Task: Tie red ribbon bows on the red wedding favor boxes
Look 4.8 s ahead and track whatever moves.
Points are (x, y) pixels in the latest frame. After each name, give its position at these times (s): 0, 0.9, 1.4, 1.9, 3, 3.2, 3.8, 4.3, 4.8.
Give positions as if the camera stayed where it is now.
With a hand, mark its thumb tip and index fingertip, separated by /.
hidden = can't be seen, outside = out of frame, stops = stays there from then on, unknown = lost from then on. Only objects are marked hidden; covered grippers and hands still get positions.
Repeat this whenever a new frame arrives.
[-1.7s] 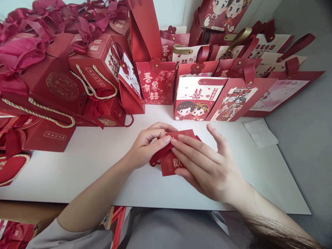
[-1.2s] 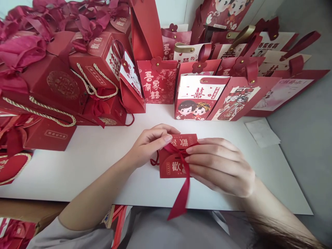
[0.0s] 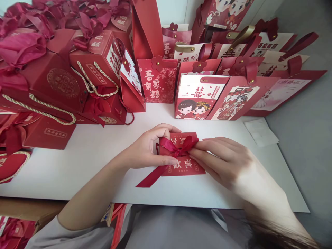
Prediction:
small red favor box with ribbon bow: (181, 154) (179, 150) (178, 148) (179, 148) (179, 148) (178, 148) (176, 148) (180, 149) (182, 149)
left hand: (179, 164)/(164, 149) (179, 158)/(164, 144) (177, 155)/(166, 142) (177, 156)/(162, 143) (178, 156)/(162, 143) (177, 156)/(162, 142) (178, 158)/(163, 144) (176, 152)/(164, 145) (171, 142)/(164, 148)
right hand: (200, 155)/(192, 153) (201, 148)/(195, 149) (206, 142)/(191, 141) (205, 142)/(197, 145) (188, 145)/(186, 144) (188, 144)/(186, 146) (192, 144)/(190, 149) (202, 137)/(205, 134) (195, 133)/(194, 140)

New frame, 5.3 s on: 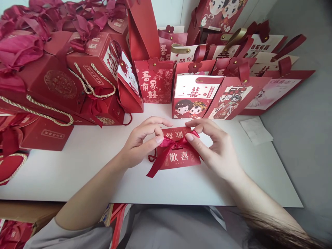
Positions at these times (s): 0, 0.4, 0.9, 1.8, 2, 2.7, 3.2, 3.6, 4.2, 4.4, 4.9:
small red favor box with ribbon bow: (178, 148) (181, 145) (174, 148) (174, 147) (174, 147) (172, 128) stops
left hand: (163, 137)/(160, 146) (161, 134)/(158, 144) (167, 133)/(153, 143) (163, 144)/(169, 122) (164, 171)/(171, 119) (150, 122)/(145, 131) (163, 139)/(166, 142) (170, 149)/(170, 139) (166, 141)/(172, 120) (167, 141)/(173, 121) (165, 138)/(174, 126)
right hand: (187, 136)/(194, 140) (192, 128)/(191, 134) (185, 132)/(189, 139) (195, 142)/(196, 131) (180, 159)/(176, 147) (189, 137)/(188, 128) (180, 150)/(174, 144) (178, 156)/(167, 149) (180, 160)/(170, 149) (180, 162)/(169, 151) (208, 126)/(205, 123)

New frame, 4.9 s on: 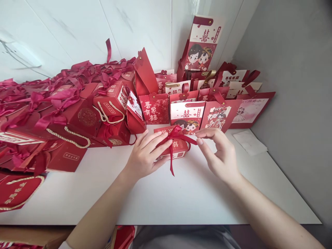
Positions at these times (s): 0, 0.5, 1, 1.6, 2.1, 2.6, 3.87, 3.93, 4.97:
small red favor box with ribbon bow: (172, 143) (172, 142) (171, 143) (170, 143) (167, 144) stops
left hand: (167, 154)/(173, 142) (166, 157)/(173, 156) (174, 159)/(173, 137) (153, 139)/(152, 127) (156, 143)/(152, 143) (151, 136)/(150, 139) (152, 136)/(157, 137) (152, 136)/(156, 137) (155, 162)/(161, 140)
right hand: (199, 140)/(197, 138) (191, 140)/(191, 134) (190, 151)/(188, 149) (187, 147)/(195, 161) (181, 155)/(179, 137) (179, 162)/(174, 143) (174, 163)/(173, 133) (174, 162)/(173, 133) (181, 154)/(173, 141)

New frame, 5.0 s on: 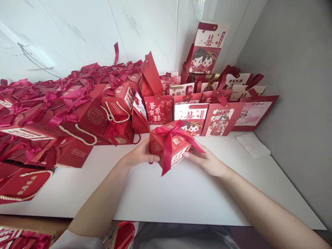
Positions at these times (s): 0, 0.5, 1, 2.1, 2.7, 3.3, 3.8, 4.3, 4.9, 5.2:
small red favor box with ribbon bow: (170, 145) (171, 140) (171, 141) (172, 141) (175, 130) (170, 137) (171, 137) (183, 127) (167, 137) (167, 138)
left hand: (159, 160)/(165, 140) (154, 138)/(164, 139) (160, 144)/(169, 138) (162, 145)/(168, 137) (183, 160)/(169, 128) (156, 138)/(164, 130) (159, 138)/(164, 130) (169, 146)/(165, 130) (158, 136)/(167, 135) (157, 137)/(168, 135)
right hand: (184, 154)/(177, 140) (189, 155)/(183, 131) (189, 156)/(183, 128) (187, 158)/(182, 133) (181, 160)/(199, 127) (187, 150)/(184, 130) (186, 153)/(185, 128) (184, 156)/(207, 121) (185, 151)/(185, 130) (185, 155)/(186, 130)

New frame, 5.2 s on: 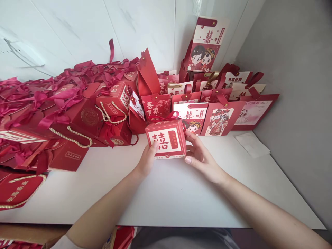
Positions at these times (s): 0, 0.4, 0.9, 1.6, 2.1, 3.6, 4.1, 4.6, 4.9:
small red favor box with ribbon bow: (166, 139) (165, 133) (164, 133) (162, 133) (161, 134) (169, 141) (179, 152) (171, 144) (161, 138)
left hand: (155, 139)/(166, 136) (146, 131)/(175, 139) (144, 131)/(177, 138) (148, 133)/(174, 143) (152, 134)/(174, 144) (166, 155)/(165, 140) (168, 167)/(162, 132) unknown
right hand: (185, 157)/(185, 131) (199, 156)/(188, 128) (200, 152)/(182, 131) (199, 155)/(180, 136) (199, 156)/(180, 137) (184, 167)/(185, 130) (181, 164)/(183, 133) (180, 168)/(183, 136) (179, 172)/(178, 154)

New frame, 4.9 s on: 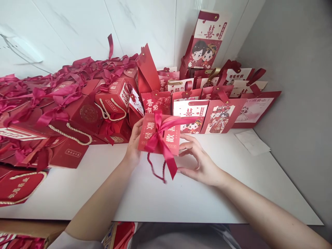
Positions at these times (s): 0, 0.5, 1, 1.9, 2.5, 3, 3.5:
small red favor box with ribbon bow: (160, 136) (164, 146) (166, 146) (167, 145) (166, 146) (160, 146) (158, 141)
left hand: (148, 133)/(148, 122) (143, 131)/(163, 130) (151, 144)/(156, 133) (153, 143)/(154, 138) (150, 139)/(152, 140) (134, 123)/(147, 132) (163, 154)/(152, 119)
right hand: (178, 169)/(177, 152) (187, 152)/(188, 152) (191, 146)/(188, 139) (180, 167)/(174, 163) (185, 153)/(182, 147) (177, 163)/(176, 162) (175, 180)/(169, 177)

